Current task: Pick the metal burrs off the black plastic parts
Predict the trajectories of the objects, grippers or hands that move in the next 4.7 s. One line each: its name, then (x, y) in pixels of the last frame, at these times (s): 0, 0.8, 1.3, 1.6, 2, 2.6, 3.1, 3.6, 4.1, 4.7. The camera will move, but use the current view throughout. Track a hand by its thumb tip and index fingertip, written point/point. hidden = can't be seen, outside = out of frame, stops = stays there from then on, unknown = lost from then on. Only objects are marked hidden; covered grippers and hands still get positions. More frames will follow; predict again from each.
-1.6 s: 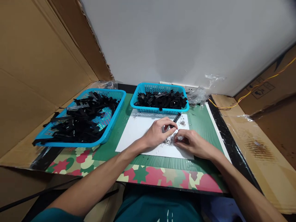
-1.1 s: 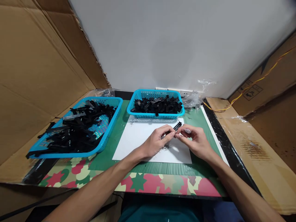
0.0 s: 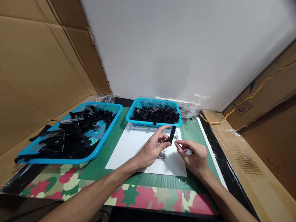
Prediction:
black plastic strip part: (172, 135) (173, 137) (175, 140) (176, 141) (175, 143) (175, 146) stops
crumpled white wad: (188, 152) (189, 152) (189, 149) (190, 150) (193, 148) (195, 140) (194, 147) (194, 145) (200, 146) (195, 158)
left hand: (171, 142)/(170, 126) (173, 145)/(173, 132) (172, 149)/(177, 138) (174, 146)/(179, 142) (172, 141)/(178, 147) (170, 149)/(171, 146) stops
right hand: (177, 144)/(175, 144) (177, 146)/(174, 147) (175, 147)/(173, 150) (175, 148)/(175, 148) (181, 144)/(176, 142) (187, 144)/(187, 145) (190, 151)/(192, 153) (198, 150)/(189, 141) (194, 142)/(195, 142) (193, 159)/(192, 153)

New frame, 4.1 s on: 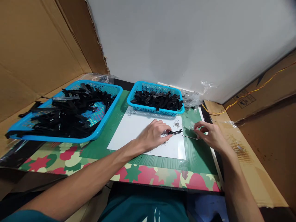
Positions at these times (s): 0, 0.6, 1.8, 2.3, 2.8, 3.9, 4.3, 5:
black plastic strip part: (174, 132) (175, 133) (174, 135) (174, 136) (174, 137) (169, 124) (169, 124) (157, 106)
crumpled white wad: (199, 133) (193, 144) (179, 127) (180, 131) (180, 133) hidden hidden hidden
thin metal pick: (190, 138) (186, 141) (182, 124) (180, 125) (181, 128) (186, 127) hidden hidden
left hand: (171, 135)/(170, 133) (171, 136)/(171, 133) (173, 137)/(172, 135) (174, 138)/(173, 135) (174, 139)/(171, 139) (169, 126)/(165, 126) (169, 127)/(167, 125) (161, 108)/(160, 105)
right hand: (194, 129)/(194, 130) (191, 144)/(190, 139) (181, 126)/(183, 127) (180, 128)/(181, 129) (180, 132)/(179, 133) (185, 128)/(184, 135) (182, 119)/(193, 132) (191, 115)/(185, 123)

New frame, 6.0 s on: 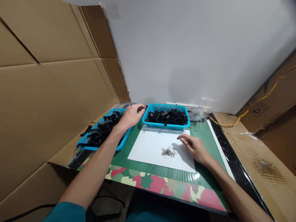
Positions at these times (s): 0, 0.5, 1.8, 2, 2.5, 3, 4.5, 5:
black plastic strip part: hidden hidden (102, 118) (123, 117) (164, 129) (174, 132) (169, 145) (168, 145)
left hand: (145, 109)/(147, 109) (103, 127)/(103, 127) (104, 120)/(101, 119) (118, 120)/(118, 119) (161, 121)/(161, 126) (172, 127)/(171, 131) (178, 136)/(177, 142) (178, 136)/(176, 140)
right hand: (181, 139)/(177, 140) (175, 144)/(175, 147) (175, 147)/(174, 148) (175, 148)/(176, 150) (179, 139)/(181, 143) (177, 138)/(179, 141) (178, 139)/(178, 140) (179, 140)/(177, 139)

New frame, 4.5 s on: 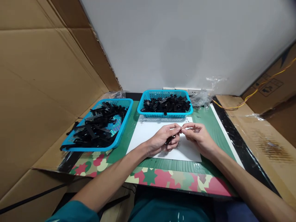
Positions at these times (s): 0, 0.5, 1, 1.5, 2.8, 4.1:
black plastic strip part: (170, 138) (169, 139) (173, 131) (174, 126) (177, 129) (181, 125)
left hand: (181, 127)/(179, 133) (181, 128)/(178, 131) (175, 130)/(180, 124) (181, 139)/(179, 112) (178, 139)/(185, 118) (179, 133)/(184, 124)
right hand: (181, 131)/(180, 131) (181, 132)/(179, 131) (183, 132)/(181, 131) (182, 135)/(180, 134) (182, 137)/(180, 139) (185, 134)/(185, 137)

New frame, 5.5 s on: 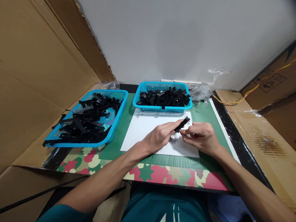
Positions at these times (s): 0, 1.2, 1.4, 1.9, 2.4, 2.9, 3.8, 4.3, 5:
black plastic strip part: (182, 125) (181, 125) (181, 127) (181, 127) (180, 127) (178, 129) (176, 128) (177, 122) (167, 114)
crumpled white wad: hidden hidden hidden (191, 129) (189, 128) (187, 126) (184, 129) (189, 124) hidden
thin metal pick: hidden hidden hidden hidden hidden (187, 120) (185, 120) (193, 114) hidden
left hand: (173, 131)/(186, 119) (178, 128)/(178, 125) (177, 130)/(179, 127) (177, 131)/(177, 127) (178, 132)/(178, 128) (179, 132)/(179, 131) (178, 130)/(179, 130) (175, 126)/(176, 122) (168, 117)/(166, 116)
right hand: (182, 132)/(184, 138) (186, 125)/(181, 120) (188, 122)/(179, 122) (187, 122)/(191, 131) (184, 130)/(185, 131) (183, 121)/(185, 125) (179, 121)/(183, 126) (189, 114)/(188, 120) (182, 125)/(190, 135)

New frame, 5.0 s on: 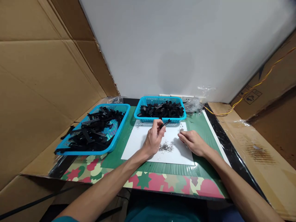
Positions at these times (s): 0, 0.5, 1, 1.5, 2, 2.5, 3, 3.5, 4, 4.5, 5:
black plastic strip part: (164, 125) (167, 124) (170, 126) (172, 127) (172, 128) (169, 125) (172, 126) (174, 135) (177, 138) stops
crumpled white wad: hidden hidden hidden (194, 131) (187, 134) (187, 133) (187, 133) (196, 130) (191, 133) (190, 134) (191, 128)
left hand: (165, 126)/(163, 126) (168, 131)/(172, 134) (167, 134)/(174, 137) (170, 136)/(175, 138) (175, 133)/(176, 139) (172, 130)/(173, 136) (174, 133)/(174, 137) (174, 137)/(179, 135) (176, 140)/(181, 140) stops
right hand: (178, 134)/(185, 143) (187, 128)/(190, 133) (184, 133)/(187, 137) (185, 131)/(188, 134) (177, 136)/(179, 138) (175, 133)/(176, 135) (176, 133)/(177, 135) (185, 133)/(189, 136) (184, 137)/(186, 140) (183, 137)/(185, 141) (189, 125)/(184, 131)

